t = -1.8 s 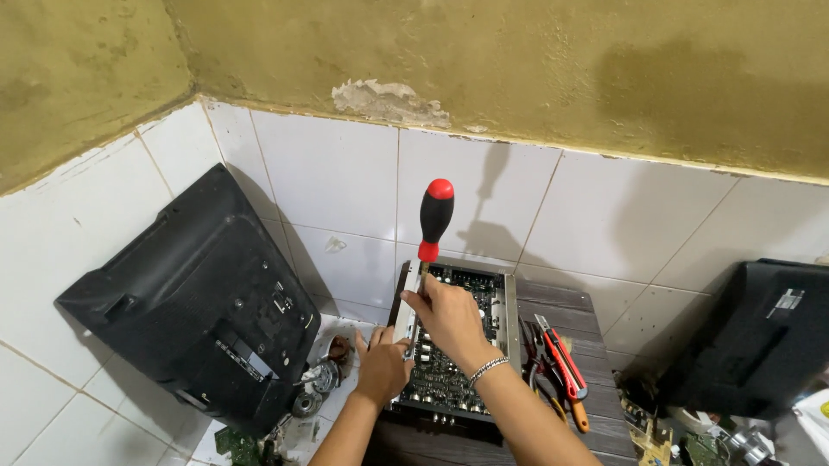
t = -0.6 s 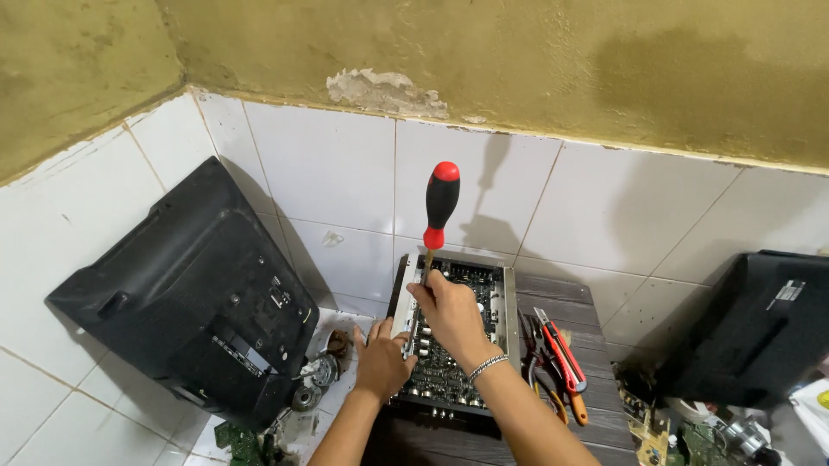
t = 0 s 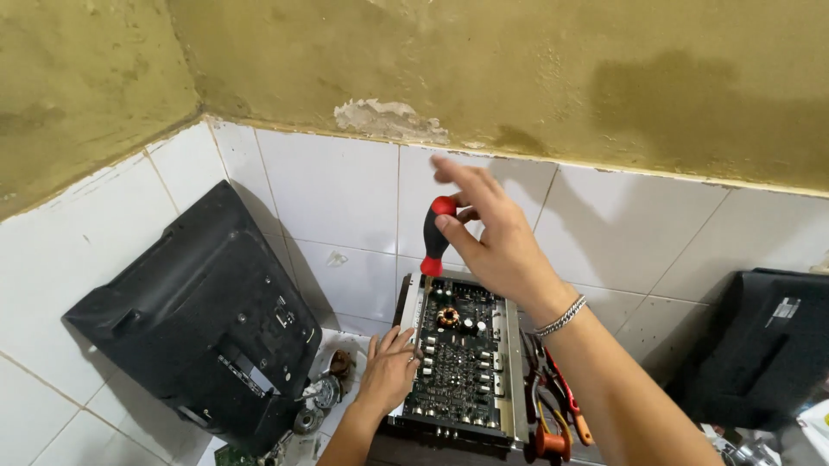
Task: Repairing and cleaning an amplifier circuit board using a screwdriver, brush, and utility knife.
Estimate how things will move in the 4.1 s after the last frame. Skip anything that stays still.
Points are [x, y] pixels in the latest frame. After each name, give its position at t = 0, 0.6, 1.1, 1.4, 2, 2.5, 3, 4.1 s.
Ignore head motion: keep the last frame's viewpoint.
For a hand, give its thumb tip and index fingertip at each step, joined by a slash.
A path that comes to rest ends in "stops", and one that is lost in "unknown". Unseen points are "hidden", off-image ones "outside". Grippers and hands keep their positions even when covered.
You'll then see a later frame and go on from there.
red and black screwdriver: [434, 254] [430, 240] [424, 243] [418, 242] [415, 248] [415, 243] [415, 239] [415, 253]
left hand: [419, 362]/[420, 358] [416, 379]/[414, 358] stops
right hand: [445, 216]/[441, 169] [437, 193]/[427, 160] [422, 206]/[411, 175] [418, 198]/[406, 172] [411, 202]/[400, 173] [403, 205]/[404, 174] [401, 193]/[399, 201] [398, 207]/[413, 209]

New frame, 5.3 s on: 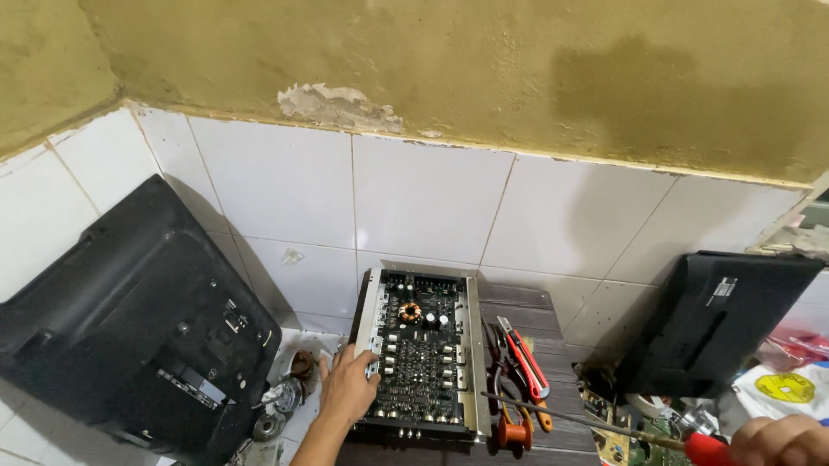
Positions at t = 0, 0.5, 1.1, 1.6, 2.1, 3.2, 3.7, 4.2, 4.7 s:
red and black screwdriver: hidden hidden [662, 449] [649, 419] [645, 420] [631, 421] [621, 422] stops
left hand: [380, 377]/[377, 359] [351, 367]/[352, 352] [350, 376]/[352, 363] [348, 376]/[353, 364] [378, 379]/[374, 362] [454, 408]/[456, 407] [454, 389]/[458, 388] [468, 388]/[470, 394] [465, 375]/[468, 381]

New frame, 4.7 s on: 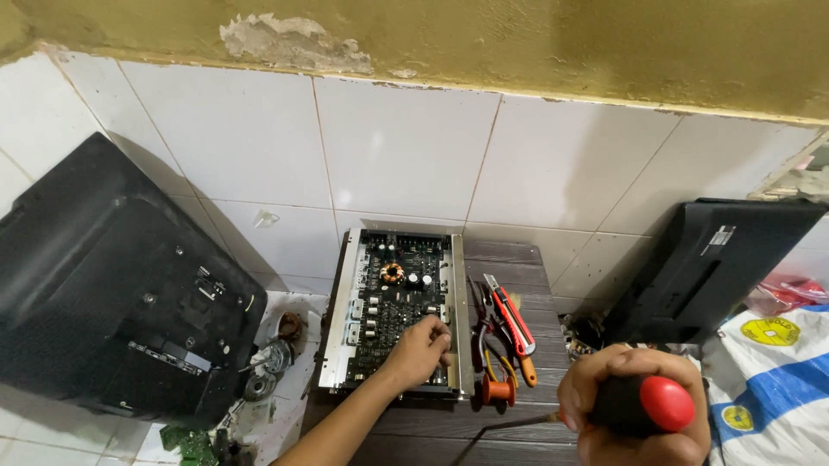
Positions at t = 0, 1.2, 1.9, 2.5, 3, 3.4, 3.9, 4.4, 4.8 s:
red and black screwdriver: [598, 409] [596, 419] [595, 416] [607, 392] [633, 384] [635, 384] [622, 396] [607, 410] [609, 409]
left hand: [447, 338]/[450, 344] [432, 364]/[434, 370] [447, 342]/[434, 358] [205, 338]/[220, 351] [257, 338]/[261, 345] [251, 339]/[258, 333] [257, 336]/[256, 328] [280, 333]/[254, 305] [345, 333]/[331, 308]
right hand: [688, 441]/[623, 369] [642, 440]/[603, 381] [659, 444]/[606, 375] [609, 415]/[589, 359] [615, 370]/[598, 391] [620, 349]/[588, 401] [637, 400]/[607, 367] [606, 426]/[597, 372] [633, 420]/[595, 375]

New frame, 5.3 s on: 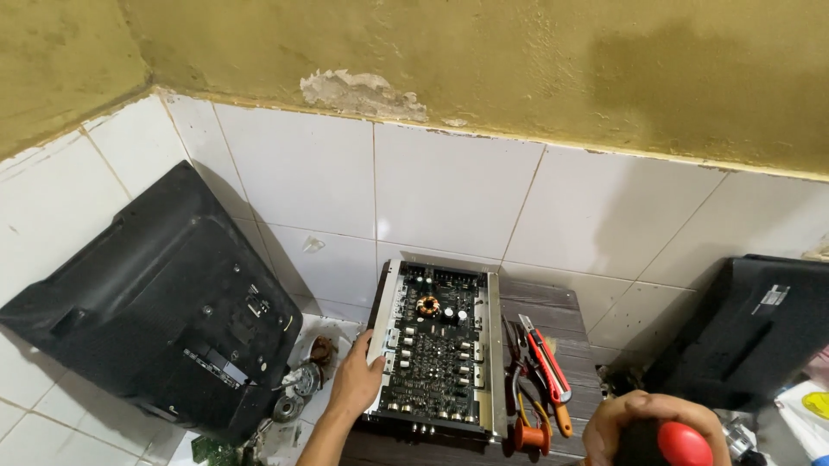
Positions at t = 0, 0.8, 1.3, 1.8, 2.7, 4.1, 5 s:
red and black screwdriver: [654, 444] [606, 407] [613, 397] [635, 345] [582, 341] [526, 340] [526, 340]
orange-handled paintbrush: [561, 413] [561, 413] [561, 413] [561, 413] [561, 413] [557, 374] [414, 288]
left hand: [385, 359]/[369, 329] [403, 332]/[399, 310] [402, 332]/[405, 311] [403, 333]/[396, 318] [406, 332]/[397, 315] [408, 329]/[399, 295] [368, 380]/[358, 350]
right hand: [678, 455]/[640, 403] [674, 423]/[645, 391] [666, 368]/[660, 338] [747, 339]/[748, 357] [634, 429]/[649, 431] [585, 407]/[573, 399] [406, 286]/[411, 283]

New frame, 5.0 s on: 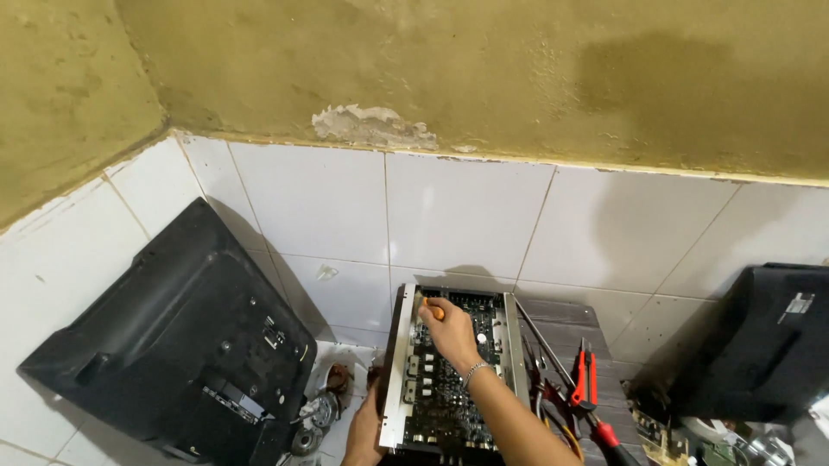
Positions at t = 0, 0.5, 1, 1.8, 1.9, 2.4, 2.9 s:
orange-handled paintbrush: [433, 309] [428, 346] [435, 344] [466, 342] [462, 358] [489, 355] [446, 428]
right hand: [424, 307]/[428, 304] [423, 336]/[420, 349] [439, 328]/[433, 340] [469, 343]/[463, 348] [469, 359]/[464, 369] [494, 370]/[491, 378] [459, 411]/[455, 422]

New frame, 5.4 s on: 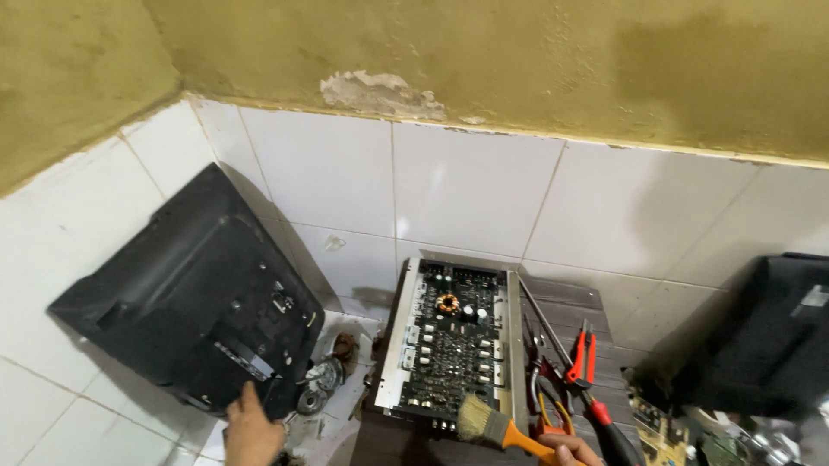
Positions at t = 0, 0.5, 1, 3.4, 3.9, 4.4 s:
orange-handled paintbrush: hidden [461, 449] [508, 431] hidden hidden [471, 357]
left hand: [282, 415]/[254, 380] [421, 408]/[425, 412] [269, 410]/[247, 395] unknown

